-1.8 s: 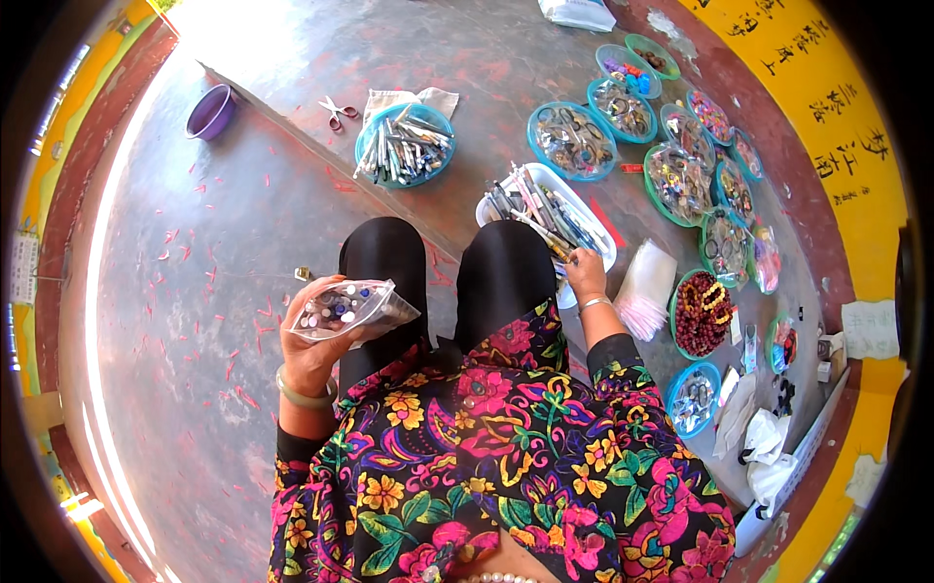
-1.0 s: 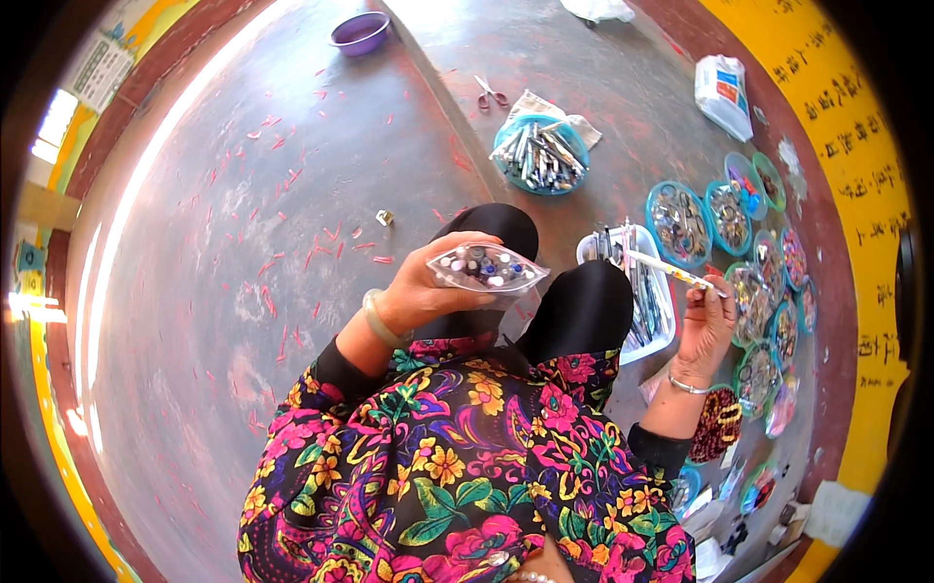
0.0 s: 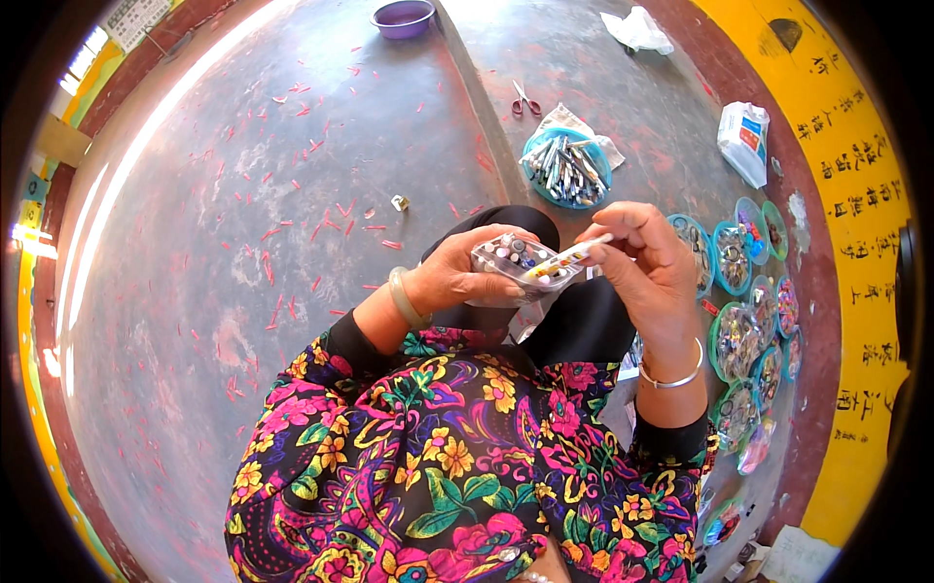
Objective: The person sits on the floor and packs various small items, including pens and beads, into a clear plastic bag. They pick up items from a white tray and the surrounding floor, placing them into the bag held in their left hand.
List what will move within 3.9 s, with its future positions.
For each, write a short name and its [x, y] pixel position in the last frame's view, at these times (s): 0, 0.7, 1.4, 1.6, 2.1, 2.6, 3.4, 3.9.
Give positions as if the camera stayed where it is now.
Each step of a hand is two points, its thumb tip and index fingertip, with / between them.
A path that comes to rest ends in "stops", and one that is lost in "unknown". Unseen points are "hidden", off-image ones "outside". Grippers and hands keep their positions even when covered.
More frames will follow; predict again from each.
clear plastic bag of pens: [522, 267] [513, 263] [499, 255] [500, 255] [500, 266] [503, 268] [506, 272] [513, 274]
white pen with yellow pattern: [568, 257] [530, 257] hidden hidden hidden hidden hidden hidden
black pen: hidden hidden hidden hidden hidden hidden [680, 324] [638, 330]
left hand: [516, 294]/[534, 240] [512, 280]/[527, 233] [500, 281]/[511, 229] [500, 275]/[508, 227] [495, 279]/[503, 229] [499, 278]/[506, 233] [499, 287]/[511, 240] [506, 295]/[520, 244]
right hand: [596, 244]/[595, 229] [531, 262]/[536, 248] [513, 295]/[525, 261] [552, 317]/[558, 293] [662, 361]/[663, 357] [636, 341]/[637, 336] [687, 327]/[692, 315] [643, 329]/[639, 310]

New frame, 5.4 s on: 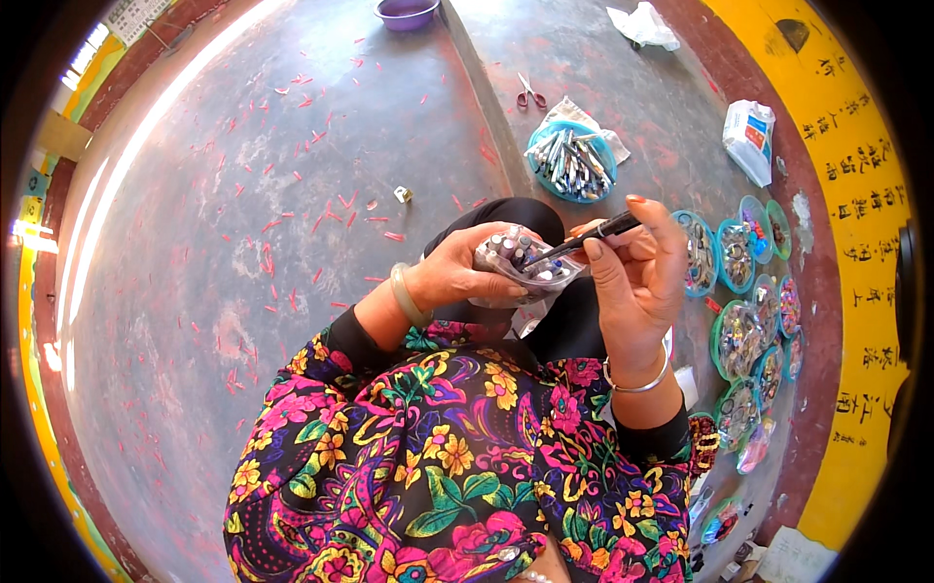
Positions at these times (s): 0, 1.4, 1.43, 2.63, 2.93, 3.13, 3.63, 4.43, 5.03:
clear plastic bag of pens: [522, 265] [522, 265] [524, 265] [501, 267] [501, 267] [502, 269] [509, 265] [523, 263] [528, 271]
blue pen: hidden hidden hidden hidden hidden [679, 323] [605, 362] [676, 314] [597, 248]
left hand: [518, 290]/[537, 241] [516, 289]/[530, 243] [517, 288]/[531, 241] [487, 286]/[503, 236] [487, 284]/[504, 235] [488, 285]/[507, 236] [494, 280]/[514, 236] [509, 285]/[529, 241] [520, 294]/[541, 249]
right hand: [586, 250]/[622, 199] [537, 284]/[538, 266] [538, 284]/[539, 266] [647, 320]/[652, 315] [666, 316]/[671, 312] [699, 319]/[706, 311] [606, 380]/[597, 366] [694, 316]/[753, 281] [628, 243]/[665, 201]

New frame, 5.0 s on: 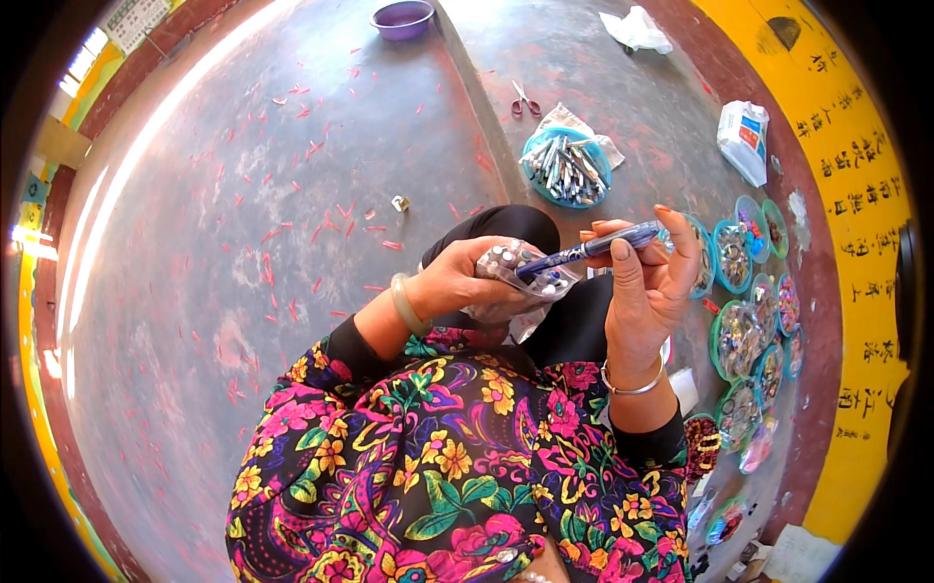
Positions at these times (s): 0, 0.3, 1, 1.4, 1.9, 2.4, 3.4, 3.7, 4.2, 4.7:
clear plastic bag of pens: [522, 275] [521, 273] [524, 279] [521, 283] [517, 281] [516, 279] [499, 255] [494, 254] [497, 253] [503, 266]
blue pen: [588, 251] [580, 253] [578, 252] [576, 259] [546, 271] hidden hidden hidden hidden hidden
left hand: [515, 299]/[535, 255] [512, 297]/[534, 252] [513, 293]/[534, 259] [512, 279]/[538, 260] [509, 276]/[533, 253] [509, 271]/[533, 253] [487, 276]/[511, 220] [479, 290]/[498, 228] [484, 287]/[495, 233] [494, 299]/[511, 231]
right hand: [618, 245]/[654, 203] [611, 246]/[640, 202] [602, 240]/[629, 199] [593, 252]/[616, 205] [545, 273]/[555, 247] [520, 310]/[528, 272] [546, 263]/[540, 245] [542, 259]/[538, 245] [524, 279]/[528, 242] [536, 279]/[538, 260]

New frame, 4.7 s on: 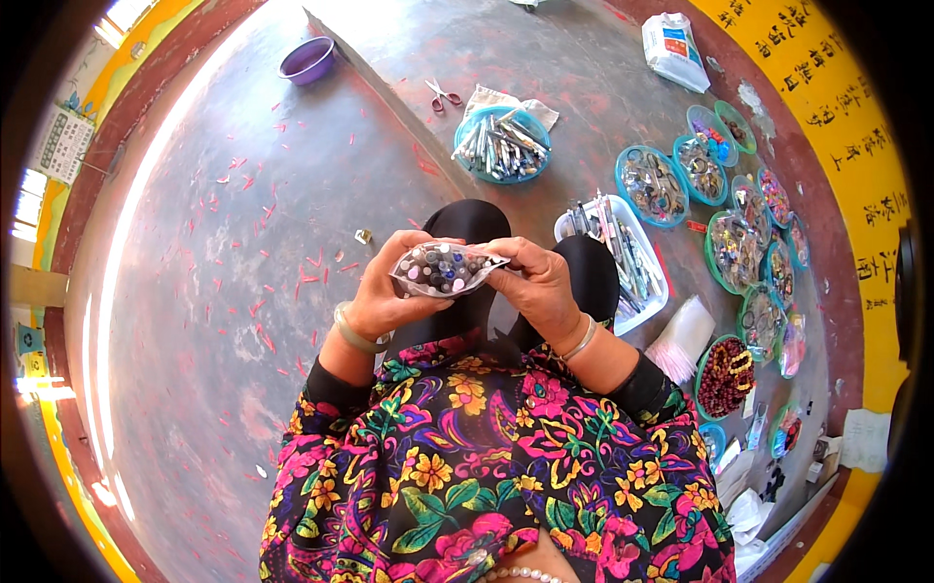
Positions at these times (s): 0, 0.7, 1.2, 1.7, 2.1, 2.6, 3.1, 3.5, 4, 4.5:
clear plastic bag of pens: [444, 271] [438, 267] [441, 270] [451, 273] [462, 274] [463, 275] [462, 275] [460, 271] [451, 266] [444, 264]
plain white pen: hidden hidden [646, 277] [684, 253] [659, 235] [565, 245] [528, 249] [506, 247] [494, 248] hidden
left hand: [447, 306]/[440, 236] [439, 294]/[435, 235] [444, 294]/[443, 240] [455, 301]/[460, 245] [461, 303]/[466, 246] [465, 304]/[471, 249] [464, 303]/[470, 247] [461, 298]/[468, 244] [456, 293]/[461, 237] [453, 288]/[456, 234]
right hand: [481, 272]/[476, 253] [665, 280]/[670, 277] [647, 291]/[654, 289] [698, 278]/[699, 274] [715, 232]/[712, 213] [624, 240]/[610, 201] [554, 239]/[541, 202] [527, 235]/[517, 208] [500, 253]/[492, 230] [493, 259]/[479, 241]

